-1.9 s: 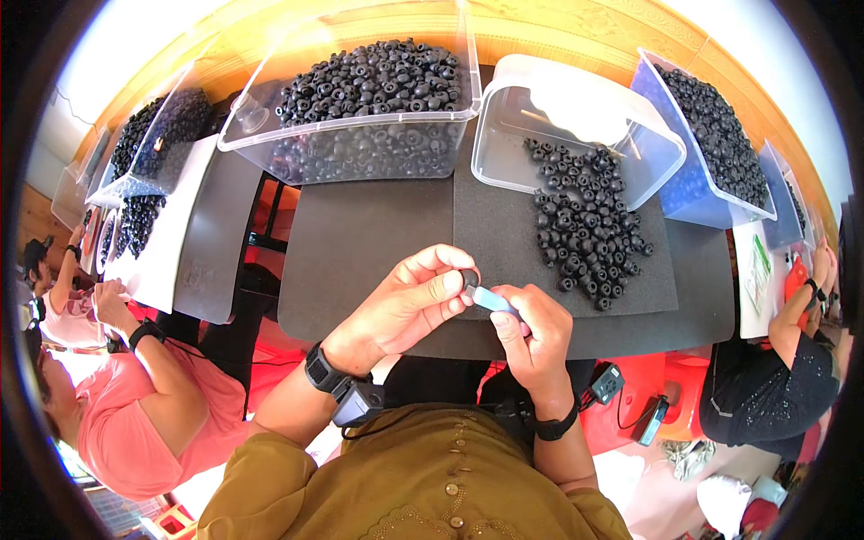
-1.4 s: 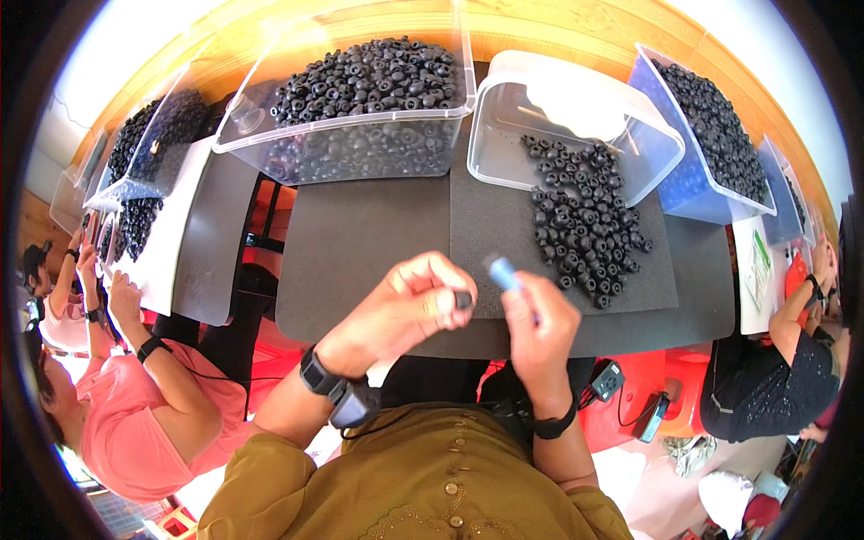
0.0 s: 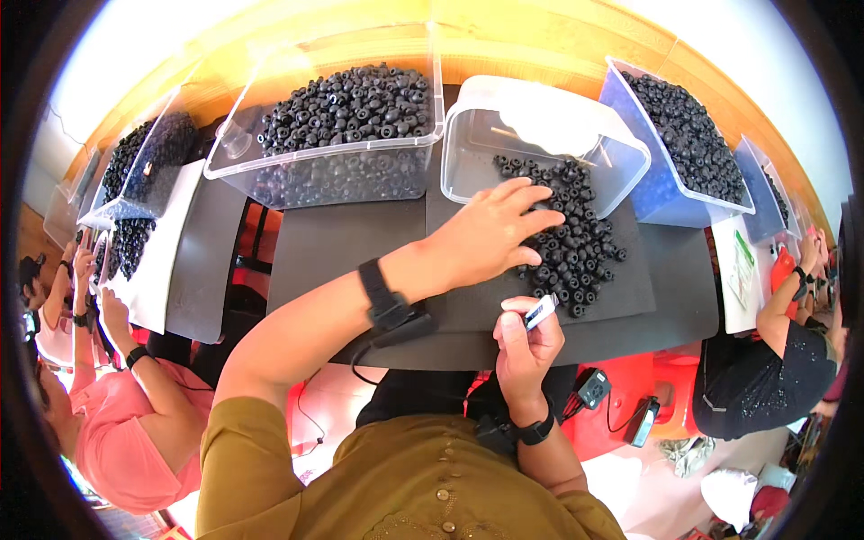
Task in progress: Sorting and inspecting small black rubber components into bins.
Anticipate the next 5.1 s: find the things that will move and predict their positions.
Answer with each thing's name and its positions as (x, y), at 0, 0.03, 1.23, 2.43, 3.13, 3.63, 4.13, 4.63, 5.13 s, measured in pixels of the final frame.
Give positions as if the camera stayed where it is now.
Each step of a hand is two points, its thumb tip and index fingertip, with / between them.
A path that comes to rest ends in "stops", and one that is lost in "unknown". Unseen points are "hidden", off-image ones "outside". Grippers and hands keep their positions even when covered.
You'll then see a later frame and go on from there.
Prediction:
small blue utility knife: (540, 312) (541, 312) (541, 303) (507, 294) (459, 310) (453, 311) (492, 290) (485, 305) (524, 293)
black rubber grommet: hidden hidden hidden (453, 282) (424, 284) (423, 289) (420, 301) (458, 315) (308, 73)
left hand: (526, 252)/(548, 221) (531, 252)/(553, 221) (450, 278)/(457, 268) (449, 288)/(464, 272) (405, 281)/(421, 268) (406, 288)/(417, 275) (410, 302)/(416, 292) (448, 315)/(454, 305) (317, 101)/(310, 68)
right hand: (504, 314)/(504, 307) (504, 314)/(505, 307) (505, 310)/(504, 302) (486, 305)/(488, 298) (458, 320)/(459, 304) (453, 322)/(456, 304) (488, 296)/(490, 282) (461, 318)/(466, 305) (495, 307)/(492, 300)

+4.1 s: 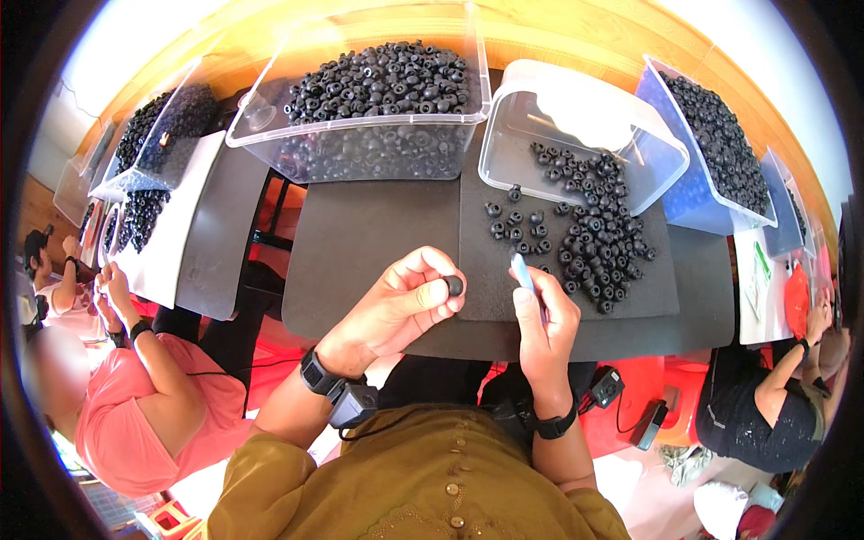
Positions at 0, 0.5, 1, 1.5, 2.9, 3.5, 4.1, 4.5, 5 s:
small blue utility knife: (524, 277) (516, 292) (556, 283) (559, 283) (485, 298) (519, 291) (543, 283) (555, 284) (520, 292)
black rubber grommet: (452, 285) (488, 302) (345, 36) hidden hidden hidden hidden hidden hidden
black rubber grommet: (497, 229) (497, 229) (497, 229) (496, 231) (458, 275) (491, 306) hidden hidden hidden
black rubber grommet: (493, 209) (493, 209) (493, 209) (493, 209) (493, 209) (493, 209) (493, 209) (494, 203) (479, 260)
left hand: (442, 285)/(448, 274) (479, 300)/(485, 291) (354, 67)/(348, 31) (492, 241)/(497, 221) (442, 268)/(454, 262) (481, 299)/(486, 293) (343, 77)/(341, 55) (491, 209)/(497, 194) (466, 267)/(479, 246)
right hand: (520, 283)/(522, 269) (491, 304)/(496, 291) (525, 296)/(523, 287) (531, 293)/(526, 286) (482, 310)/(487, 294) (490, 314)/(503, 288) (515, 294)/(514, 286) (525, 293)/(523, 285) (512, 303)/(508, 288)

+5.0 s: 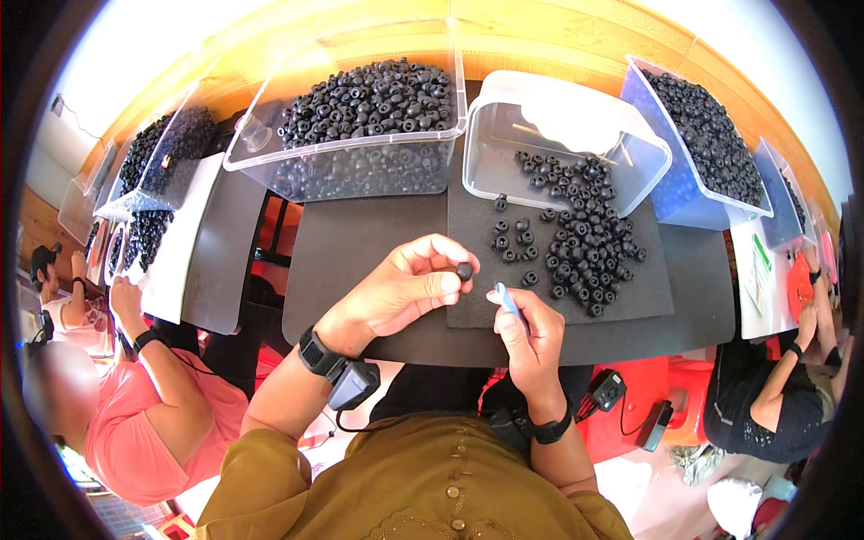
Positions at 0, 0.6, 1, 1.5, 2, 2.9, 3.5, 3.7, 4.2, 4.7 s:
small blue utility knife: (508, 301) (480, 309) (477, 309) (516, 299) (525, 291) (571, 294) (513, 291) (495, 302) (479, 307) (476, 307)
black rubber grommet: (464, 271) (452, 285) (448, 290) (462, 309) (488, 315) hidden hidden hidden hidden hidden
black rubber grommet: (501, 242) (501, 242) (501, 242) (501, 242) (501, 242) (492, 248) (456, 271) (452, 275) (449, 281) (449, 284)
left hand: (452, 279)/(465, 259) (436, 284)/(445, 270) (435, 288)/(442, 276) (455, 310)/(458, 300) (479, 316)/(483, 302) (485, 261)/(492, 243) (442, 272)/(457, 259) (436, 271)/(453, 259) (434, 281)/(448, 269) (433, 281)/(446, 273)
right hand: (500, 312)/(497, 298) (477, 318)/(481, 301) (476, 319)/(481, 303) (496, 312)/(499, 294) (501, 298)/(502, 294) (540, 299)/(534, 282) (510, 306)/(503, 295) (495, 310)/(494, 297) (481, 315)/(481, 303) (479, 317)/(481, 304)

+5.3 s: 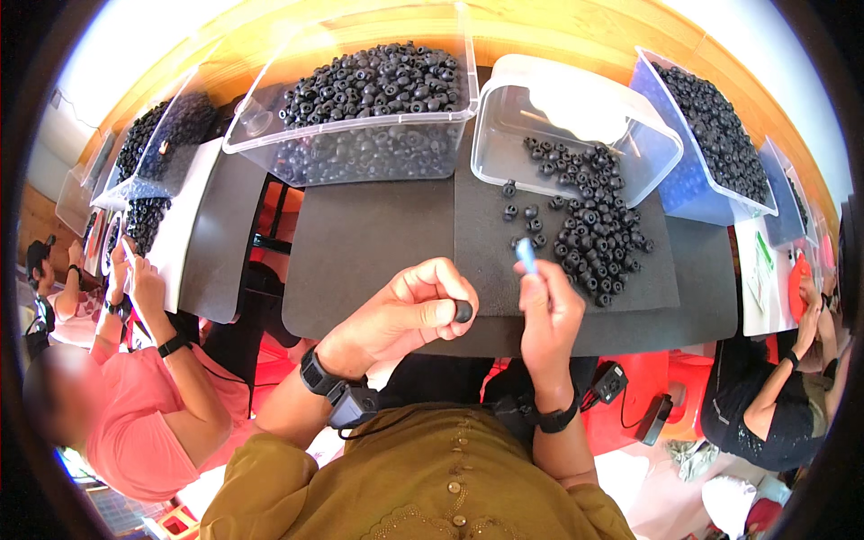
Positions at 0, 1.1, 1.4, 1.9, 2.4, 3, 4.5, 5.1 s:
small blue utility knife: (527, 256) (584, 282) (591, 282) (563, 283) (510, 290) (491, 297) (531, 283) (610, 295)
black rubber grommet: (462, 310) (328, 53) hidden hidden hidden hidden hidden hidden
black rubber grommet: (516, 243) (516, 243) (516, 243) (488, 238) (470, 272) (466, 274) (492, 297) hidden
left hand: (447, 294)/(456, 284) (332, 76)/(329, 54) (509, 252)/(513, 229) (482, 242)/(496, 232) (452, 274)/(460, 258) (448, 275)/(452, 262) (479, 300)/(481, 283) (469, 194)/(479, 176)
right hand: (516, 282)/(517, 276) (549, 288)/(541, 280) (556, 290)/(547, 280) (538, 291)/(529, 278) (504, 299)/(504, 286) (490, 307)/(495, 294) (498, 294)/(504, 285) (580, 293)/(568, 281)

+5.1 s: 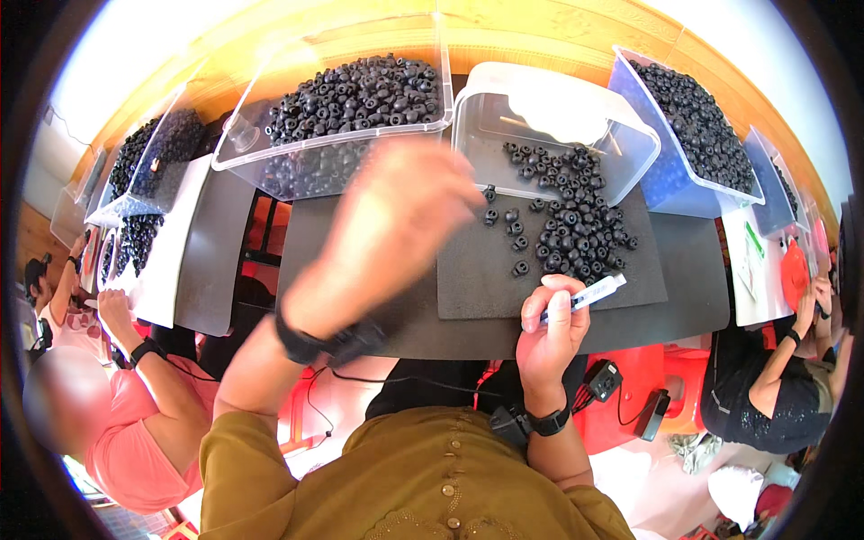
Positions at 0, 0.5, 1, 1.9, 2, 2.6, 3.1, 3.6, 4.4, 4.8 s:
small blue utility knife: (591, 293) (575, 288) (483, 296) (463, 303) (463, 303) (502, 284) (517, 284) (563, 294) (494, 281) (481, 290)
black rubber grommet: (520, 269) (491, 267) (440, 276) (433, 283) (433, 283) (453, 291) (466, 296) hidden hidden hidden
black rubber grommet: (490, 216) (490, 216) (490, 216) (490, 216) (490, 216) (490, 216) (490, 216) (490, 216) (445, 258) (441, 262)
left hand: (443, 201)/(451, 184) (491, 265)/(496, 260) (427, 278)/(439, 261) (420, 282)/(425, 272) (419, 283)/(425, 272) (440, 290)/(443, 282) (453, 296)/(455, 286) (439, 195)/(443, 185) (431, 253)/(448, 244) (427, 258)/(439, 246)
right hand: (561, 292)/(548, 281) (550, 295)/(537, 275) (481, 305)/(481, 294) (465, 311)/(468, 300) (465, 311)/(468, 300) (475, 303)/(485, 285) (478, 300)/(482, 295) (523, 291)/(518, 280) (493, 296)/(491, 286) (482, 299)/(482, 288)

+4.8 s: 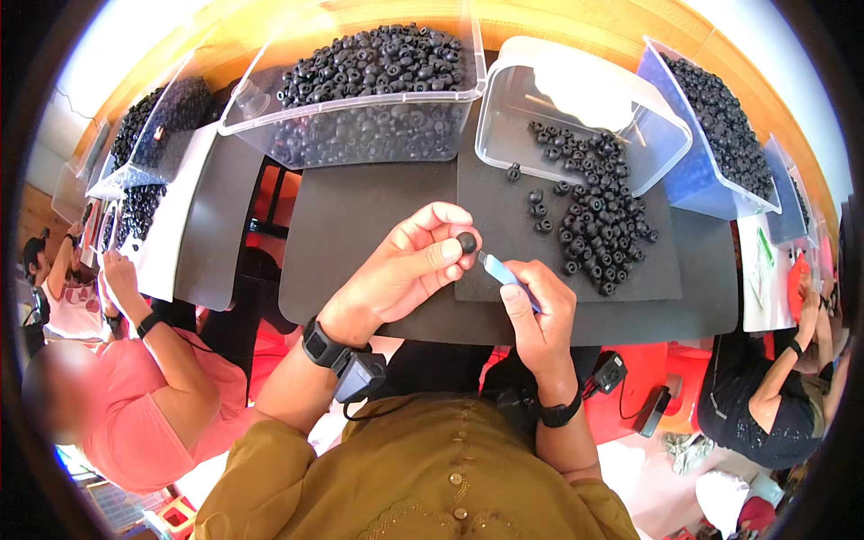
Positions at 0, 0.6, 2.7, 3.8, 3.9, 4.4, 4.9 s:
small blue utility knife: (504, 274) (494, 280) (489, 281) (492, 279) (487, 281) (483, 286) (482, 286)
black rubber grommet: (466, 243) (468, 255) (463, 257) (451, 250) (450, 251) (452, 258) (453, 261)
left hand: (451, 238)/(463, 225) (456, 256)/(458, 240) (443, 245)/(463, 249) (435, 245)/(451, 235) (435, 243)/(449, 235) (435, 247)/(452, 247) (435, 249)/(451, 251)
right hand: (505, 284)/(504, 272) (497, 289)/(497, 277) (493, 290)/(497, 279) (495, 290)/(498, 277) (492, 291)/(495, 278) (485, 297)/(491, 282) (485, 297)/(491, 282)

